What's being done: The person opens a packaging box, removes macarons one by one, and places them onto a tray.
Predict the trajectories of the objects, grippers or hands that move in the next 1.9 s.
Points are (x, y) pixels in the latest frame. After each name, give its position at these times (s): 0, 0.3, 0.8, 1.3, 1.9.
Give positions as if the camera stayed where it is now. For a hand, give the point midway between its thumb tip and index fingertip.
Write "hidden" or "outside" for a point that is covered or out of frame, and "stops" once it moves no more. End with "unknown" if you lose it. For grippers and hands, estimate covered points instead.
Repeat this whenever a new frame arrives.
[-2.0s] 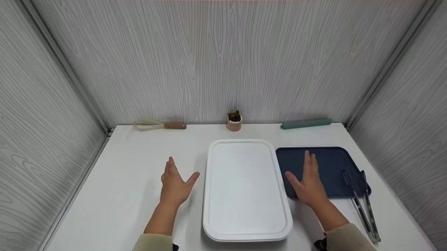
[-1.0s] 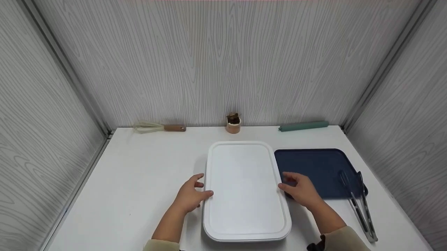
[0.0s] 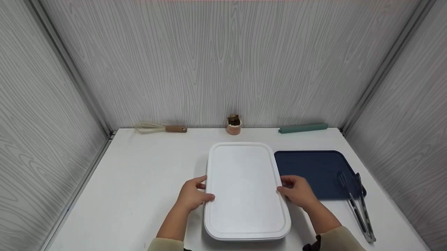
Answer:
white plastic box lid: (246, 188) (246, 187) (246, 187) (237, 184) (214, 178)
left hand: (208, 183) (208, 183) (207, 181) (198, 179) (175, 174)
right hand: (276, 180) (276, 180) (275, 180) (269, 177) (250, 180)

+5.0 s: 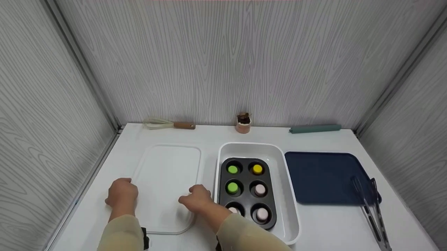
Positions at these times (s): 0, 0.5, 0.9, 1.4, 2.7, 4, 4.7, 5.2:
metal tongs: (372, 213) (372, 213) (372, 213) (372, 213) (371, 205) (332, 179) (299, 189) (275, 200)
left hand: (126, 181) (128, 174) (161, 168) (203, 193) (218, 210) stops
right hand: (183, 191) (185, 183) (221, 165) (322, 160) (372, 210) (335, 186) (307, 199) (285, 207)

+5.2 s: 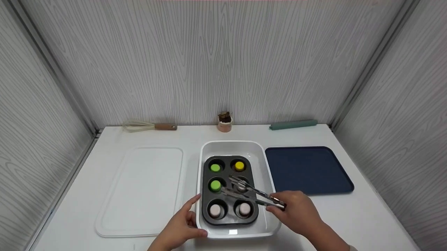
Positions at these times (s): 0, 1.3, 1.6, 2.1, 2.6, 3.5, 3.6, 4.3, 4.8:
metal tongs: (254, 194) (238, 211) (236, 210) (237, 209) (245, 198) (280, 154) (283, 153) (292, 152) (292, 156)
pale pink macaron: (215, 210) (215, 210) (216, 208) (216, 207) (220, 194) (258, 143) (262, 142) (277, 140) (279, 146)
right hand: (264, 200) (251, 213) (251, 213) (249, 212) (255, 200) (290, 161) (292, 160) (299, 161) (298, 166)

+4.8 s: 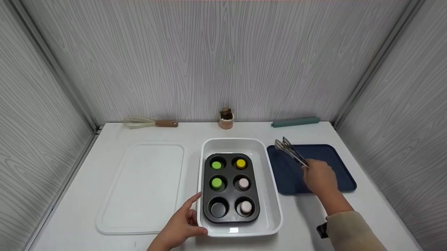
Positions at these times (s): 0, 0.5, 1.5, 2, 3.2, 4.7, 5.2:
metal tongs: (294, 154) (290, 157) (293, 157) (293, 155) (260, 160) (237, 183) (235, 185)
pale pink macaron: (281, 144) (276, 148) stops
right hand: (301, 164) (296, 167) (299, 165) (299, 164) (268, 168) (247, 190) (246, 192)

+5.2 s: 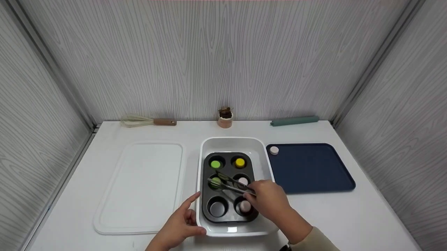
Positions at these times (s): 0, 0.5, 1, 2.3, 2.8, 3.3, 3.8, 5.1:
metal tongs: (235, 185) (234, 186) (234, 187) (273, 160) (303, 152) (311, 149) (314, 153) (312, 157)
green macaron: (216, 181) (216, 181) (216, 181) (253, 146) (286, 137) (299, 135) (304, 141) (301, 148)
right hand: (246, 191) (244, 192) (243, 192) (282, 168) (309, 161) (319, 159) (320, 162) (317, 166)

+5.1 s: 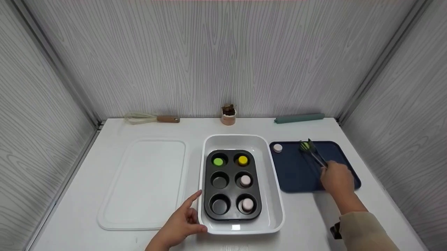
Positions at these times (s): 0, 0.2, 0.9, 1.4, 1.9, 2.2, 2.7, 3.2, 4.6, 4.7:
metal tongs: (316, 155) (316, 156) (315, 152) (300, 148) (278, 141) (262, 142) (247, 145) (238, 158) (232, 165) (232, 165)
right hand: (321, 165) (321, 165) (322, 160) (306, 157) (284, 151) (271, 150) (255, 155) (246, 166) (241, 171) (241, 171)

